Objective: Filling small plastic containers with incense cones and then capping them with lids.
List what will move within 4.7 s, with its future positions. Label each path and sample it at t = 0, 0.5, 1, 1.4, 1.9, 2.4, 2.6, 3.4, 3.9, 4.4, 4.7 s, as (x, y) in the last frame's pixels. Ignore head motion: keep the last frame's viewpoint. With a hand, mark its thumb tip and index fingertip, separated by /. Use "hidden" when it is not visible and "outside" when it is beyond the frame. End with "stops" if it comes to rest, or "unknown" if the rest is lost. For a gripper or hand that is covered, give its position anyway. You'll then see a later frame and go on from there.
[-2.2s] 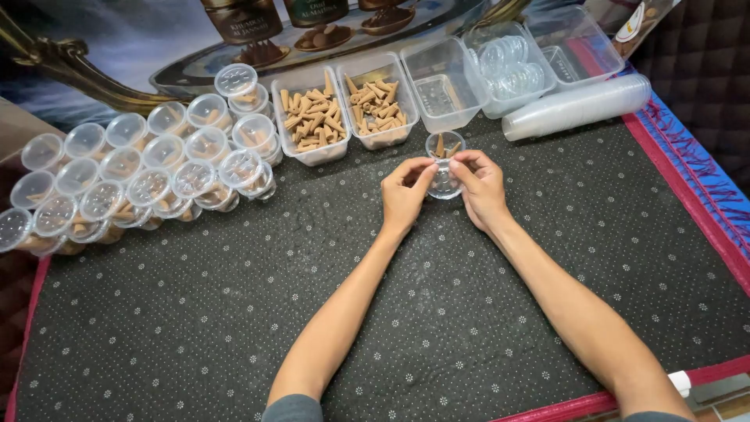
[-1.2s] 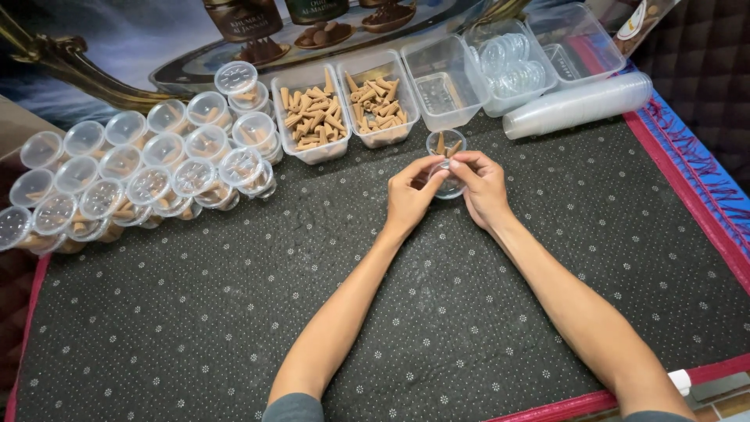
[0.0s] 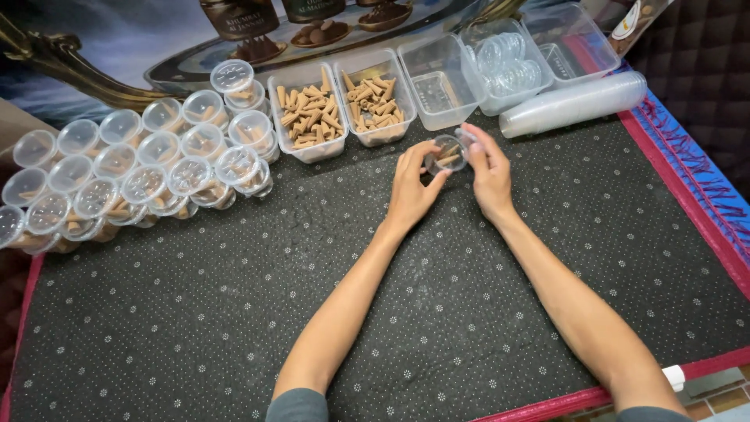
clear plastic cup with incense cones: (445, 155) (436, 165) (433, 167) (432, 168) (431, 169) (434, 163) (430, 164) (436, 168) stops
clear round plastic lid: (466, 143) (446, 156) (440, 155) (436, 155) (433, 158) (434, 155) (430, 157) (436, 163) stops
left hand: (449, 173)/(439, 151) (449, 173)/(429, 155) (435, 163)/(422, 140) (440, 165)/(429, 139) (438, 165)/(427, 142) (434, 161)/(424, 141) (423, 156)/(414, 139) (431, 161)/(432, 140) (425, 158)/(426, 146) (427, 155)/(422, 146) (441, 169)/(432, 140)
right hand: (472, 143)/(464, 124) (446, 166)/(438, 145) (446, 166)/(445, 152) (449, 163)/(446, 157) (449, 164)/(447, 160) (448, 158)/(452, 157) (444, 161)/(447, 151) (431, 181)/(440, 145) stops

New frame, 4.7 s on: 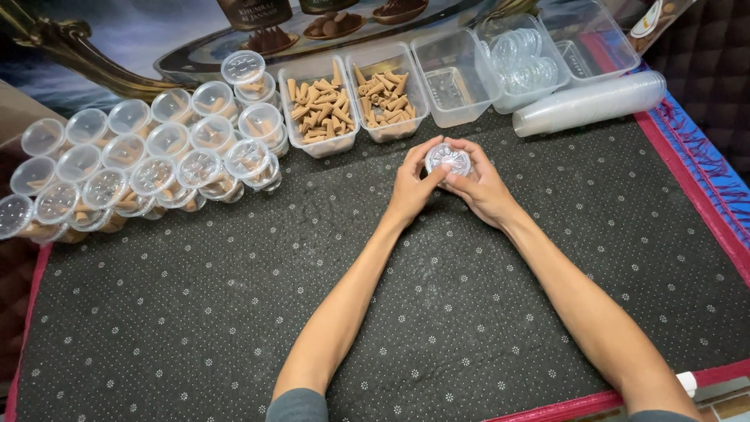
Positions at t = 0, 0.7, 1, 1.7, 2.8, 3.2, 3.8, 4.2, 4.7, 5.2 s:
left hand: (452, 167)/(443, 137) (436, 154)/(427, 139) (444, 157)/(444, 141) (451, 167)/(440, 137) (443, 158)/(443, 144) (436, 153)/(433, 145) (435, 154)/(432, 145) (446, 162)/(439, 138) (448, 163)/(446, 144) (437, 154)/(437, 146)

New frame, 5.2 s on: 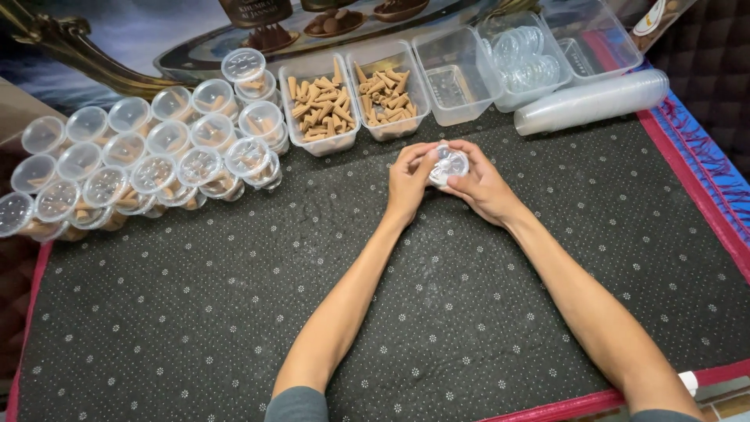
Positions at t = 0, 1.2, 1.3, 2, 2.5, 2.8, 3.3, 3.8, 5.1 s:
clear plastic cup with incense cones: (446, 170) (449, 168) (449, 163) (444, 164) (433, 163) (335, 127) (242, 110) (243, 111) (245, 117)
clear round plastic lid: (448, 165) (449, 163) (449, 158) (446, 157) (435, 156) (333, 116) (237, 102) (239, 103) (241, 109)
left hand: (437, 152)/(437, 144) (437, 152)/(441, 143) (452, 164)/(443, 135) (441, 153)/(432, 135) (417, 139)/(420, 128) (323, 130)/(310, 98) (232, 124)/(214, 101) (236, 128)/(219, 106) (540, 144)/(524, 109)
right hand: (441, 180)/(447, 145) (443, 180)/(450, 143) (445, 175)/(453, 139) (448, 171)/(451, 142) (429, 180)/(438, 131) (337, 137)/(351, 97) (242, 117)/(252, 83) (246, 118)/(248, 83) (561, 130)/(560, 112)

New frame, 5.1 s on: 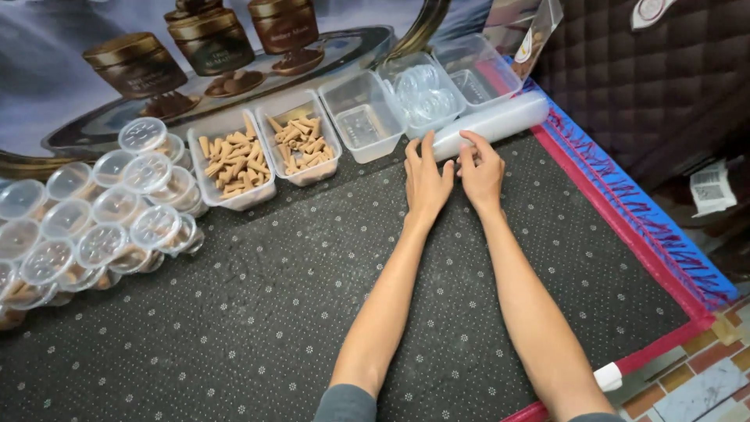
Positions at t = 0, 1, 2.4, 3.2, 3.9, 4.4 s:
small clear plastic cup: (436, 147) (406, 164) (307, 199) stops
left hand: (450, 165)/(430, 134) (409, 185)/(391, 153) (310, 225)/(290, 184) (313, 223)/(294, 186) (310, 221)/(294, 186) (309, 218)/(290, 184)
right hand: (466, 149)/(462, 133) (462, 148)/(461, 130) (291, 128)/(282, 121) (307, 202)/(303, 197) (298, 186)/(296, 184) (311, 115)/(308, 115)

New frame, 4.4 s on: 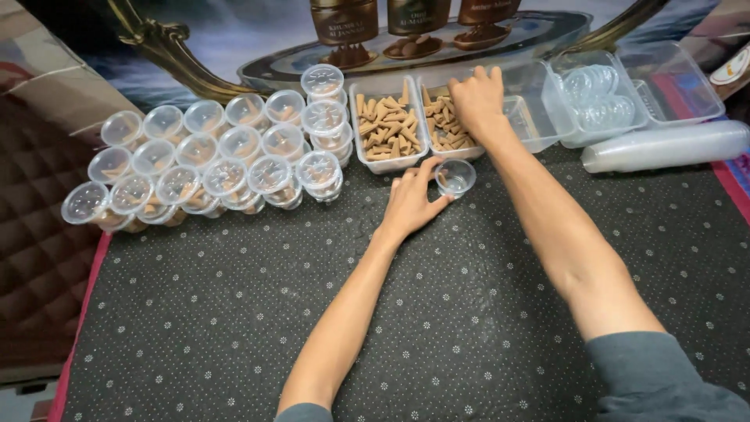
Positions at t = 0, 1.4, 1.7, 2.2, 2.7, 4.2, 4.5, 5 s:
right hand: (464, 95)/(460, 95) (458, 177)/(455, 173) (481, 129)/(479, 127) (476, 106)/(480, 108) (481, 162)/(478, 156) (472, 103)/(472, 105) (467, 100)/(472, 106) (467, 180)/(462, 173)

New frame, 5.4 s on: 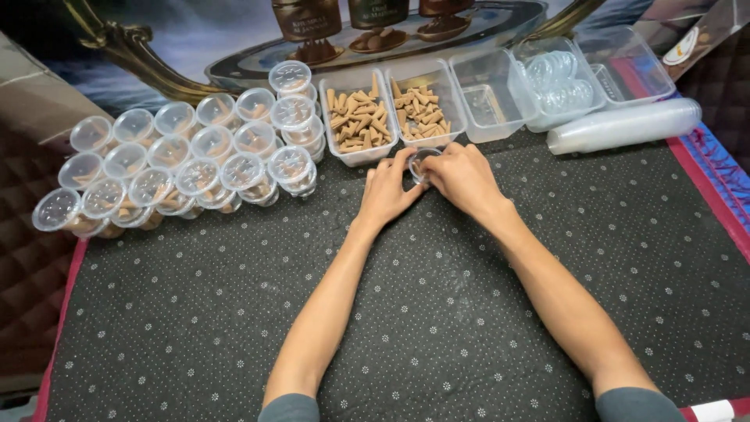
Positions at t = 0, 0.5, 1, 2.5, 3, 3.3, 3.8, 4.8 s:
small clear plastic cup: (424, 166) (467, 167) (532, 158) (530, 158) (529, 158) (530, 158) (530, 158) (487, 156)
clear round plastic lid: hidden hidden hidden hidden hidden (531, 69) (540, 64) (514, 133)
brown incense cone: (453, 168) (493, 165) (535, 163) (532, 162) (531, 162) (531, 162) (532, 161) (489, 157)
left hand: (424, 189)/(414, 152) (470, 190)/(460, 152) (529, 181)/(518, 142) (527, 178)/(516, 144) (526, 178)/(516, 144) (526, 178)/(516, 144) (526, 177)/(517, 144) (486, 180)/(472, 135)
right hand: (430, 176)/(427, 174) (479, 174)/(474, 170) (544, 110)/(543, 106) (548, 67)/(541, 53) (535, 67)/(536, 60) (550, 62)/(541, 52) (541, 57)/(550, 53) (534, 116)/(532, 111)

